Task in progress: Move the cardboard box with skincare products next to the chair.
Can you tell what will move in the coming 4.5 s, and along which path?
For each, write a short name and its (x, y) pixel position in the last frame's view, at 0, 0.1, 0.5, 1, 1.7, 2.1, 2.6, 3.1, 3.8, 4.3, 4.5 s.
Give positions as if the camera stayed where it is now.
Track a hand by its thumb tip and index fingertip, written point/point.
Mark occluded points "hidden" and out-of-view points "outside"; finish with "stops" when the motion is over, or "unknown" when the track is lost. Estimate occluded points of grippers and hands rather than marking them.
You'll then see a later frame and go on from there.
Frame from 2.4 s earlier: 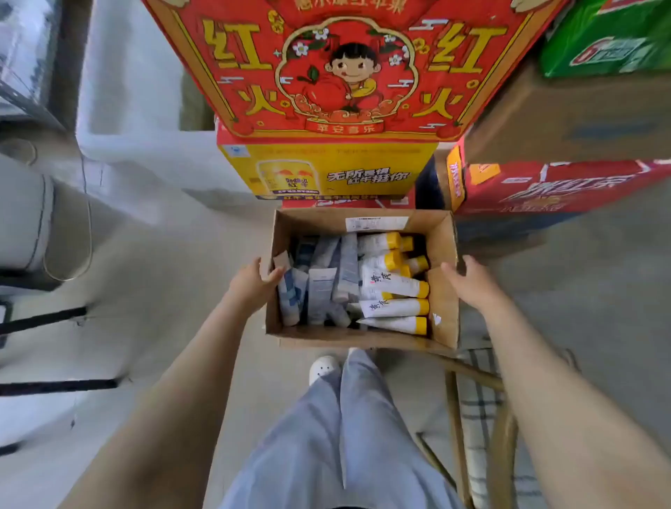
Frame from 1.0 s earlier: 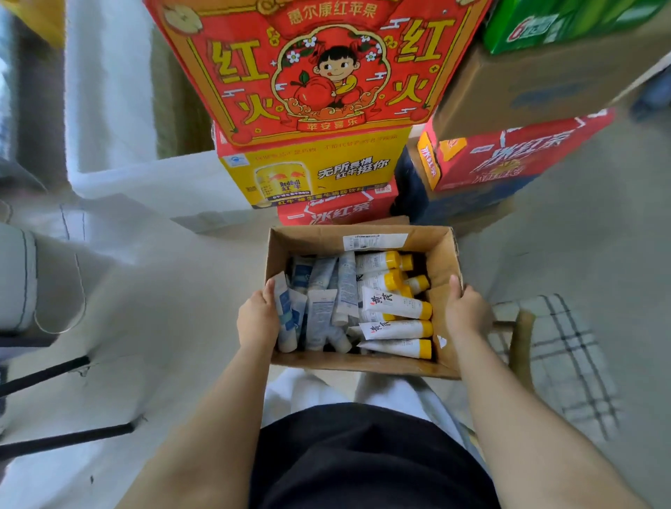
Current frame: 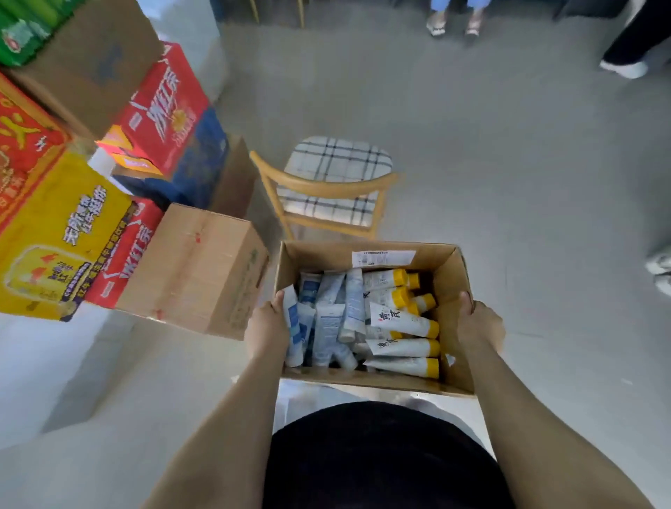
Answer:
open cardboard box of skincare tubes: (372, 318) (417, 323) (530, 311) (534, 184) (510, 51) (461, 3) outside outside outside outside outside
left hand: (279, 290)/(277, 307) (327, 290)/(320, 301) (450, 251)/(436, 272) (467, 134)/(448, 158) (451, 31)/(439, 61) outside/(398, 18) outside outside outside outside outside
right hand: (469, 292)/(471, 311) (519, 308)/(516, 328) (655, 328)/(638, 351) (640, 188)/(625, 214) (582, 18)/(575, 44) outside outside outside outside outside outside

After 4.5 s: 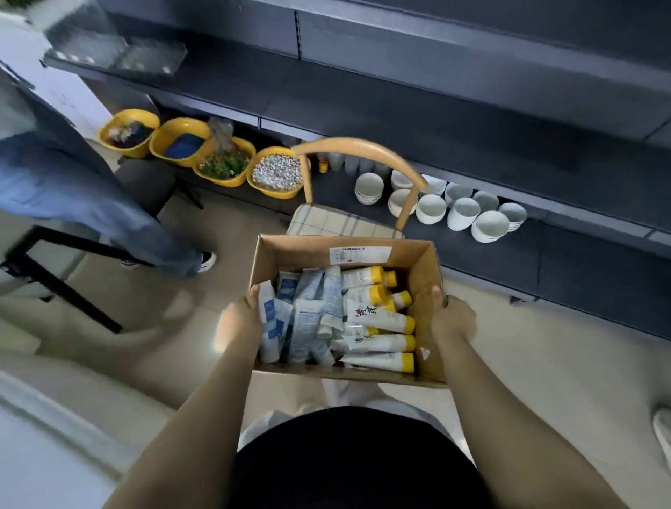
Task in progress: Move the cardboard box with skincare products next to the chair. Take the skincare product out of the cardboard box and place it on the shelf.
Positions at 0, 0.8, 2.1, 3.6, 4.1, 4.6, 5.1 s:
open cardboard box of skincare tubes: (347, 310) (338, 206) (333, 198) stops
white tube with yellow cap: hidden hidden hidden (348, 191) (384, 127) (559, 109) outside
white tube with yellow cap: (380, 318) (380, 318) (380, 318) (358, 230) (445, 163) (670, 107) outside
left hand: (253, 284)/(251, 309) (280, 175)/(274, 198) (329, 202)/(327, 200) (346, 190)/(351, 184) (390, 112)/(396, 106) (550, 84)/(543, 85) outside
right hand: (441, 286)/(440, 307) (408, 215)/(405, 236) (365, 229)/(368, 233) (356, 238)/(369, 238) (437, 165)/(442, 169) (660, 110)/outside outside

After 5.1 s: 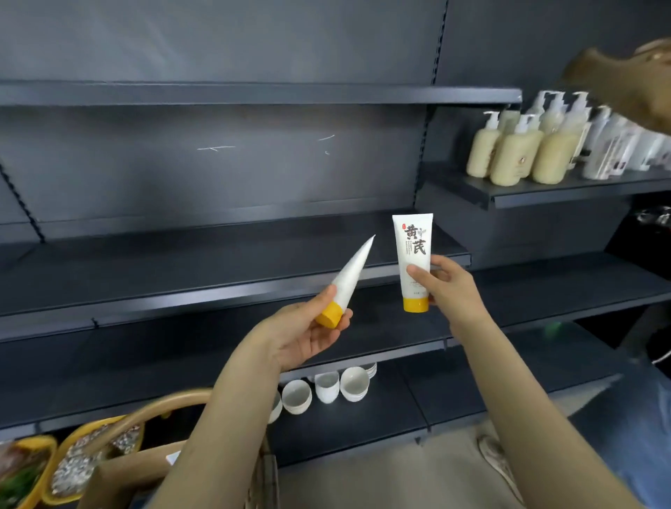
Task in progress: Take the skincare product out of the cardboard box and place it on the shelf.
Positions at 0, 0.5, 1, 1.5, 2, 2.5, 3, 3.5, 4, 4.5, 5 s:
white tube with yellow cap: (346, 283) (358, 223) (363, 205) (381, 204) (382, 209) (366, 203) (351, 197) (343, 192) stops
white tube with yellow cap: (414, 262) (414, 216) (403, 210) (406, 204) (399, 195) (393, 192) (391, 192) stops
left hand: (336, 287)/(344, 305) (355, 237)/(357, 231) (366, 216)/(364, 205) (384, 216)/(379, 202) (385, 218)/(378, 207) (367, 213)/(363, 203) (351, 207)/(348, 199) (343, 202)/(337, 192) (335, 208)/(323, 195) (291, 235)/(285, 218) (244, 304)/(234, 283)
right hand: (411, 265)/(414, 256) (403, 219)/(409, 212) (399, 212)/(402, 203) (405, 207)/(404, 200) (400, 200)/(398, 190) (393, 196)/(394, 186) (392, 197)/(392, 189) (392, 197)/(392, 188) (389, 204)/(392, 195) (335, 226)/(327, 211) (303, 285)/(288, 265)

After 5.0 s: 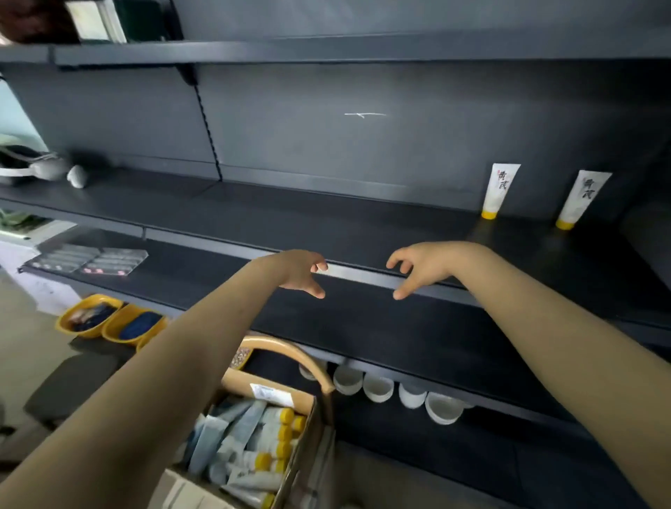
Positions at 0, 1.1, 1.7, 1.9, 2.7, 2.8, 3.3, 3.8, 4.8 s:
white tube with yellow cap: hidden (228, 464) (250, 475) (252, 476) (245, 472) (235, 466) (203, 451) (191, 435) (246, 251)
white tube with yellow cap: hidden (276, 418) (276, 418) (276, 418) (266, 430) (264, 430) (271, 446) (269, 428) (377, 232)
left hand: (324, 296)/(325, 269) (202, 466)/(213, 449) (233, 471)/(232, 475) (232, 478)/(232, 474) (228, 469)/(234, 461) (221, 461)/(226, 455) (203, 427)/(209, 433) (193, 413)/(199, 413) (247, 219)/(254, 217)
right hand: (393, 300)/(387, 268) (254, 450)/(265, 429) (267, 424)/(281, 408) (271, 420)/(283, 410) (262, 425)/(268, 428) (256, 427)/(266, 427) (256, 446)/(264, 435) (262, 421)/(257, 418) (353, 219)/(364, 208)

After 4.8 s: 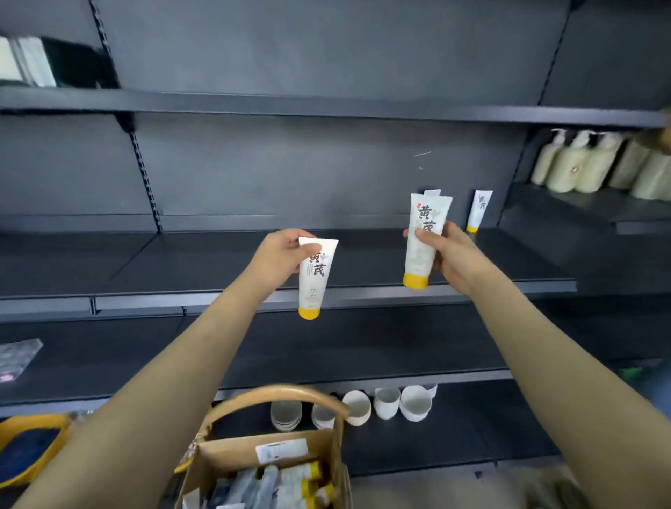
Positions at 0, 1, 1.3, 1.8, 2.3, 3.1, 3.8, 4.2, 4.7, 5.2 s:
white tube with yellow cap: (315, 277) (396, 247) (370, 235) (364, 237) (350, 224) (336, 212) stops
white tube with yellow cap: (424, 240) (451, 241) (414, 234) (398, 228) (389, 220) (374, 212) stops
left hand: (316, 247)/(318, 245) (394, 223)/(393, 224) (368, 220)/(368, 219) (367, 239)/(363, 228) (354, 227)/(351, 219) (340, 215)/(335, 208) (337, 214)/(327, 204) (344, 225)/(328, 202) (383, 246)/(365, 218) (381, 296)/(359, 265)
right hand: (416, 231)/(415, 223) (453, 237)/(451, 226) (415, 230)/(414, 223) (399, 225)/(397, 218) (389, 217)/(388, 211) (374, 210)/(376, 204) (372, 210)/(382, 202) (388, 219)/(393, 199) (436, 239)/(421, 217) (450, 284)/(413, 257)

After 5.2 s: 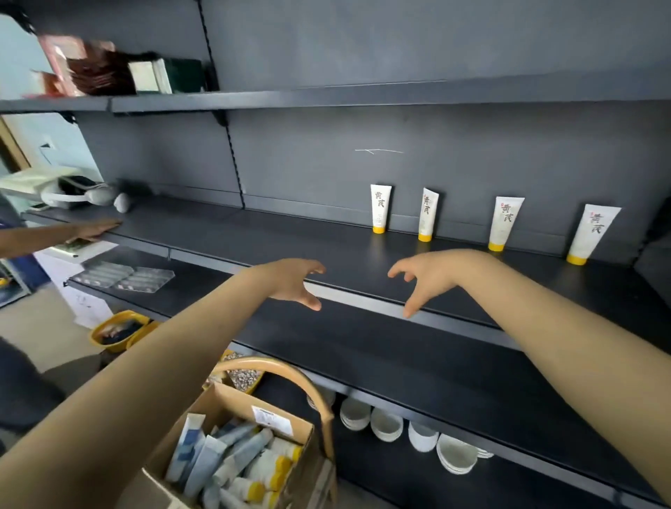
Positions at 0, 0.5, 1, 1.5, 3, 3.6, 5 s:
white tube with yellow cap: hidden hidden (240, 484) (240, 484) (201, 450) (250, 327) (354, 239)
white tube with yellow cap: hidden hidden (273, 462) (273, 462) (264, 431) (344, 326) (452, 259)
left hand: (321, 306)/(324, 268) (195, 387)/(214, 351) (194, 475)/(208, 449) (239, 483)/(247, 465) (192, 457)/(201, 446) (245, 348)/(243, 322) (363, 250)/(347, 235)
right hand: (401, 317)/(388, 274) (254, 392)/(258, 352) (245, 460)/(255, 433) (267, 463)/(271, 447) (249, 444)/(252, 438) (315, 343)/(331, 323) (436, 267)/(457, 253)

